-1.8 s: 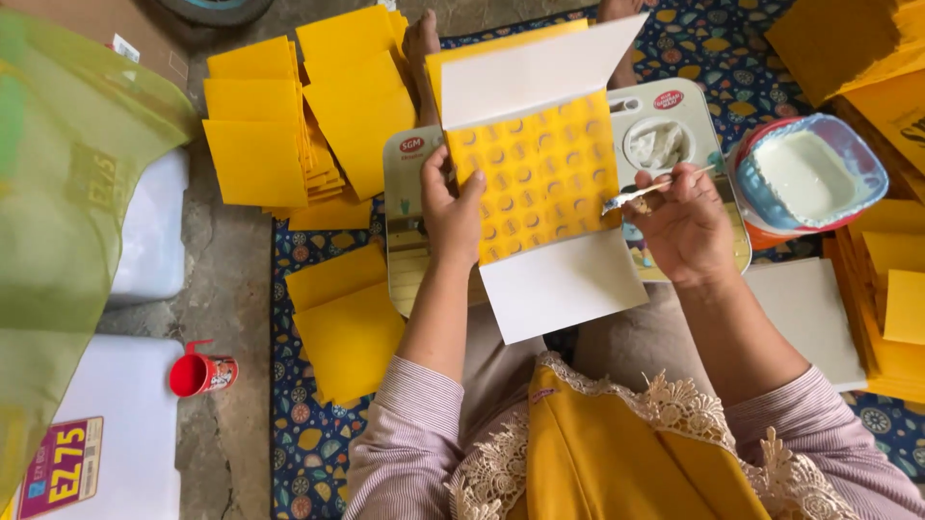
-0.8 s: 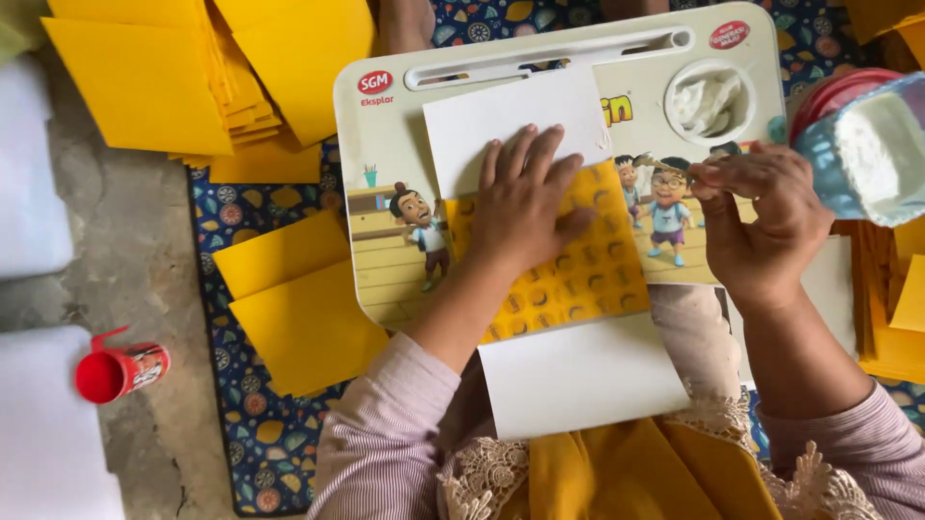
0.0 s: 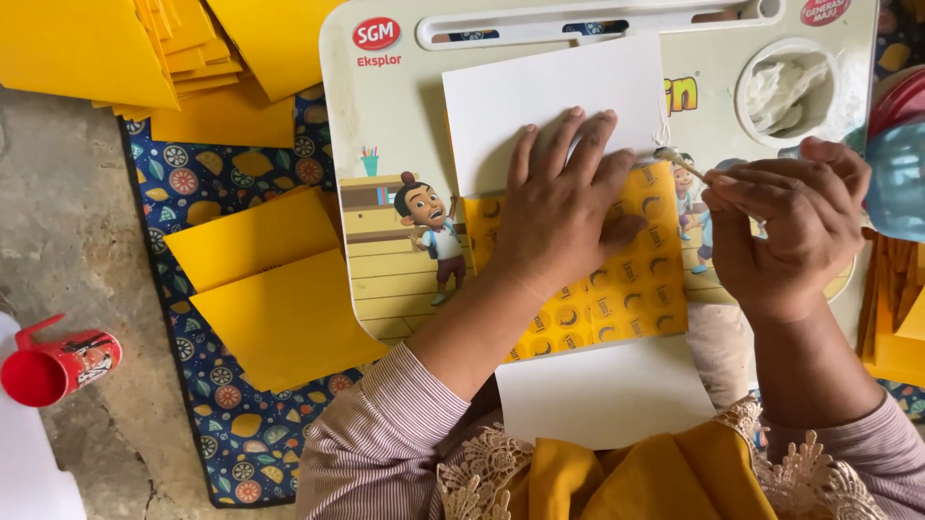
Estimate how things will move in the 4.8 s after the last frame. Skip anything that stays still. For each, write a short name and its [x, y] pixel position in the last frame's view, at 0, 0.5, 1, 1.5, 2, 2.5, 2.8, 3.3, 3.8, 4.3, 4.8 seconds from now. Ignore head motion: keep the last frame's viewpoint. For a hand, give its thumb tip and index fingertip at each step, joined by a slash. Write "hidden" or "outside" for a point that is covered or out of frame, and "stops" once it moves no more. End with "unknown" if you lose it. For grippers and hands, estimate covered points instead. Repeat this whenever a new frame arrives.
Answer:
thin wooden glue applicator stick: [723, 189] [710, 163] [709, 43] [734, 183] [710, 54] [740, 11] [716, 12] [569, 39] [515, 26] [553, 30] outside
right hand: [714, 168]/[720, 192] [697, 152]/[705, 170] [702, 41]/[700, 59] [734, 169]/[738, 201] [706, 44]/[709, 69] outside [733, 3]/[750, 2] [573, 31]/[579, 33] [508, 22]/[515, 18] [557, 23]/[548, 29] outside

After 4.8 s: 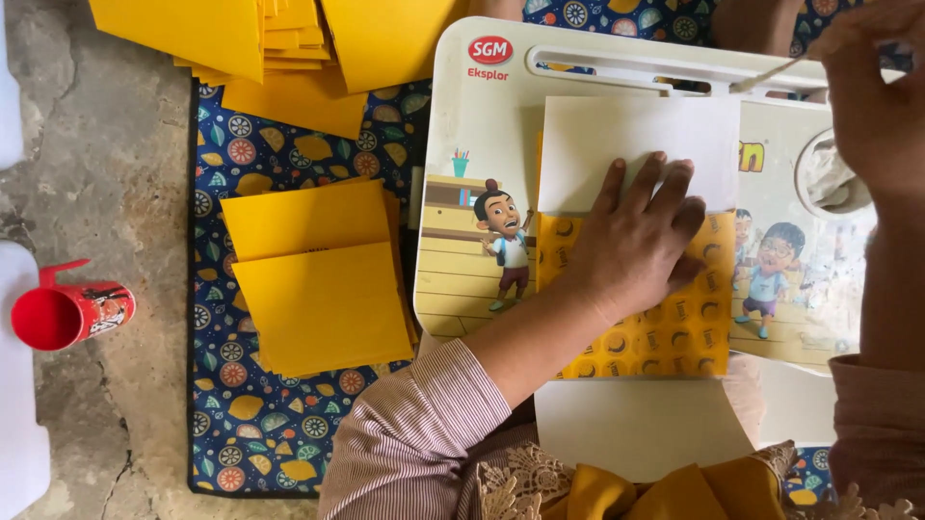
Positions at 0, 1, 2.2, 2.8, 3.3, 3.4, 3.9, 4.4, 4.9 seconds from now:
yellow patterned paper bag with white flaps: [634, 295] [636, 300] [674, 322] [667, 322] [668, 322] [668, 323] [665, 322] [648, 310] [645, 308]
thin wooden glue applicator stick: [802, 58] [582, 65] outside outside outside outside outside [903, 198] [624, 163]
left hand: [695, 258]/[686, 208] [696, 271]/[691, 205] [725, 278]/[723, 222] [719, 277]/[717, 222] [718, 278]/[717, 223] [718, 277]/[718, 223] [716, 276]/[716, 221] [707, 275]/[725, 212] [706, 276]/[694, 216]
right hand: [837, 18]/[832, 36] [587, 52]/[593, 48] outside outside outside outside outside outside [632, 161]/[632, 155]

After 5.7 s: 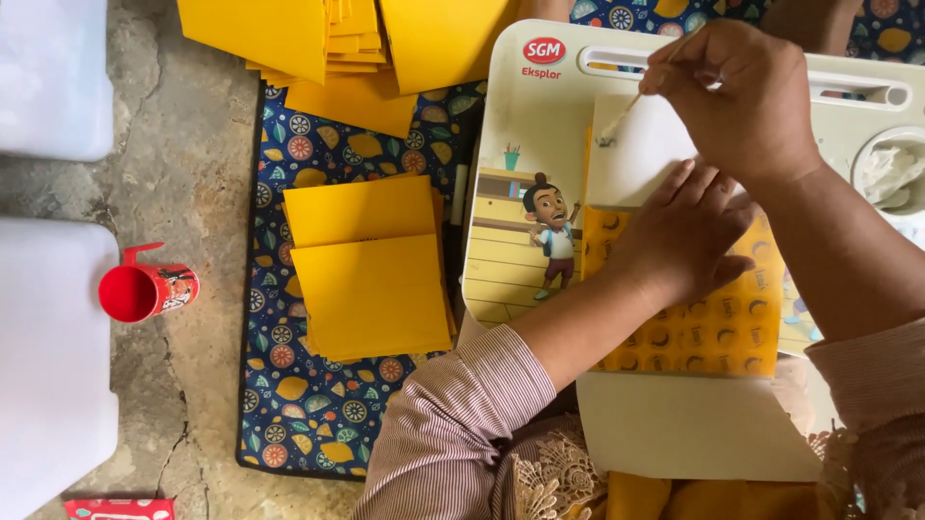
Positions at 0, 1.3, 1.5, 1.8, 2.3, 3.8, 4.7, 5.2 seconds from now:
thin wooden glue applicator stick: [643, 90] [654, 168] [656, 199] [649, 213] [643, 213] [665, 219] [664, 202] [698, 70]
left hand: [747, 263]/[753, 191] [744, 247]/[740, 195] [737, 233]/[746, 176] [740, 234]/[747, 173] [739, 240]/[740, 190] [740, 240]/[749, 171] [750, 238]/[757, 175] [752, 269]/[759, 198]
right hand: [657, 74]/[665, 71] [649, 161]/[654, 167] [662, 197]/[669, 197] [651, 212]/[659, 211] [649, 211]/[655, 210] [669, 222]/[674, 225] [665, 202]/[673, 204] [706, 57]/[713, 66]

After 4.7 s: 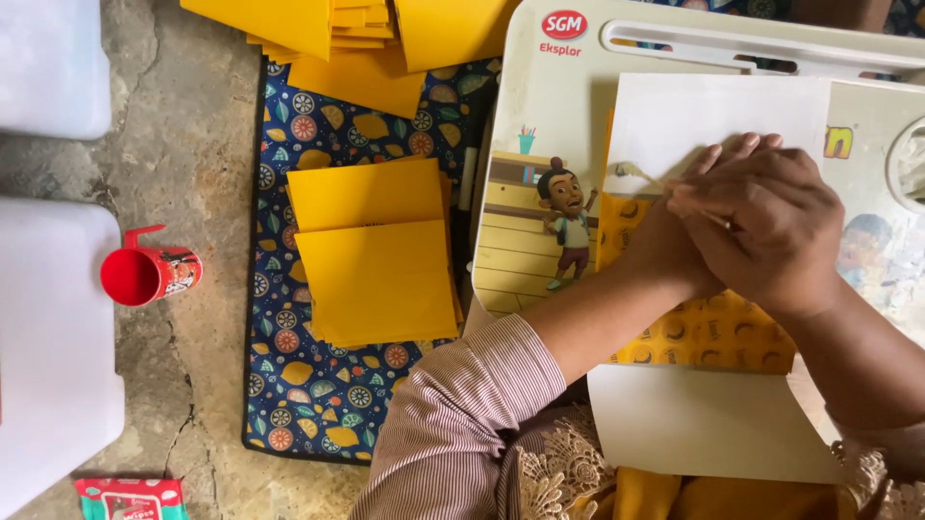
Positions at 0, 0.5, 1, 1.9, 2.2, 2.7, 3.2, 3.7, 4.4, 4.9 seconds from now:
thin wooden glue applicator stick: [679, 195] [722, 54] [721, 40] [831, 55] [884, 60] [773, 78] [864, 78] [901, 94] outside outside
left hand: [765, 232]/[775, 165] [766, 264]/[777, 190] [764, 258]/[781, 179] [766, 256]/[781, 187] [763, 251]/[777, 185] [763, 263]/[778, 186] [767, 257]/[781, 188] [758, 258]/[781, 186] [756, 263]/[796, 170] [767, 258]/[800, 174]
right hand: [680, 194]/[689, 197] [731, 39]/[738, 49] [728, 26]/[742, 14] [838, 35]/[852, 30] [897, 37]/[901, 38] [759, 69]/[770, 68] [871, 55]/[876, 55] [899, 71]/[903, 81] outside outside

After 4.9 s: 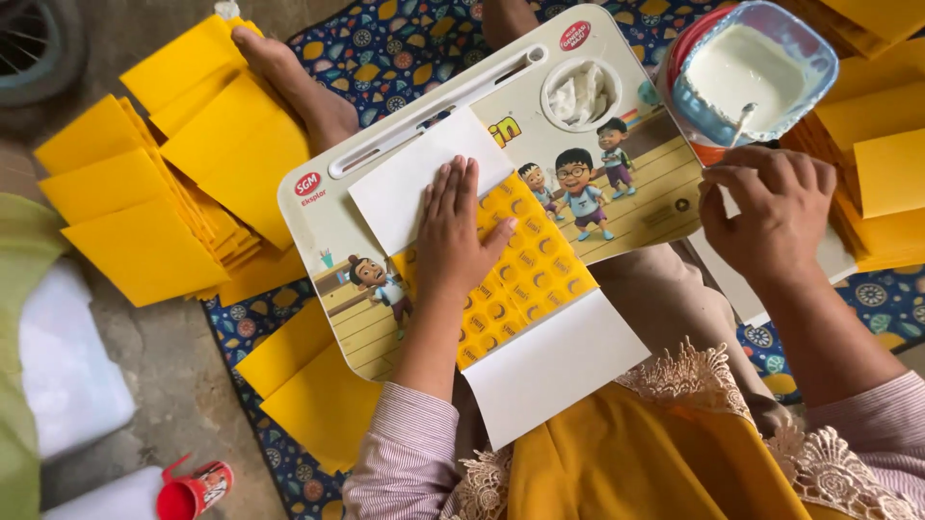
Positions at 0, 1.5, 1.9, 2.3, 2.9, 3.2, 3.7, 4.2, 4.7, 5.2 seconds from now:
yellow patterned paper bag with white flaps: [499, 270] [491, 268] [476, 277] [473, 276] [479, 274] [486, 268] [491, 269] [484, 271] [470, 265] [477, 267]
left hand: [510, 216]/[472, 161] [497, 217]/[461, 165] [415, 199]/[384, 159] [345, 185]/[329, 164] [418, 215]/[420, 187] [478, 224]/[488, 189] [498, 254]/[496, 200] [489, 255]/[478, 213] [405, 223]/[407, 186] [482, 270]/[468, 237]
right hand: [715, 179]/[713, 172] [649, 221]/[647, 196] [491, 271]/[480, 239] [500, 255]/[495, 222] [603, 173]/[577, 139] [617, 170]/[582, 134] [599, 177]/[564, 144] [453, 217]/[436, 154] [478, 184]/[450, 133] [446, 283]/[412, 202]

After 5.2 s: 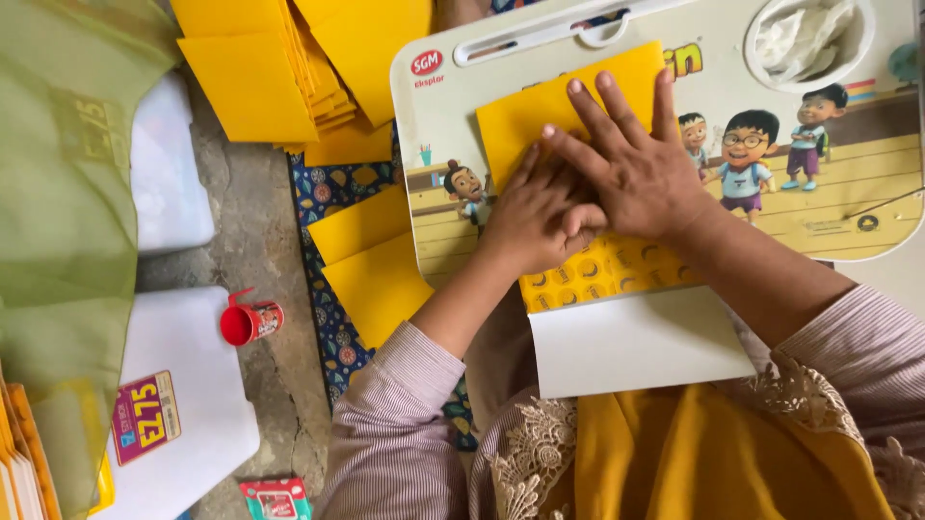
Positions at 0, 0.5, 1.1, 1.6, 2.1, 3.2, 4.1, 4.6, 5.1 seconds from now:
yellow patterned paper bag with white flaps: [598, 220] [608, 214] [610, 212] [604, 214] [569, 169] [559, 126] [563, 125] [557, 129] [545, 127]
thin wooden glue applicator stick: [885, 204] [885, 204] [885, 204] [885, 204] [885, 204] outside outside outside [723, 176]
left hand: [600, 222]/[599, 179] [608, 214]/[611, 160] [566, 185]/[547, 126] [514, 162]/[482, 127] [458, 113]/[423, 84] [590, 236]/[571, 158] [596, 241]/[571, 158] [594, 238]/[571, 158] [593, 234]/[561, 148]
right hand: [560, 229]/[550, 118] [599, 200]/[601, 102] [915, 117]/[818, 76] outside/[839, 64] [729, 268]/[723, 181] outside outside outside [720, 175]/[732, 178]

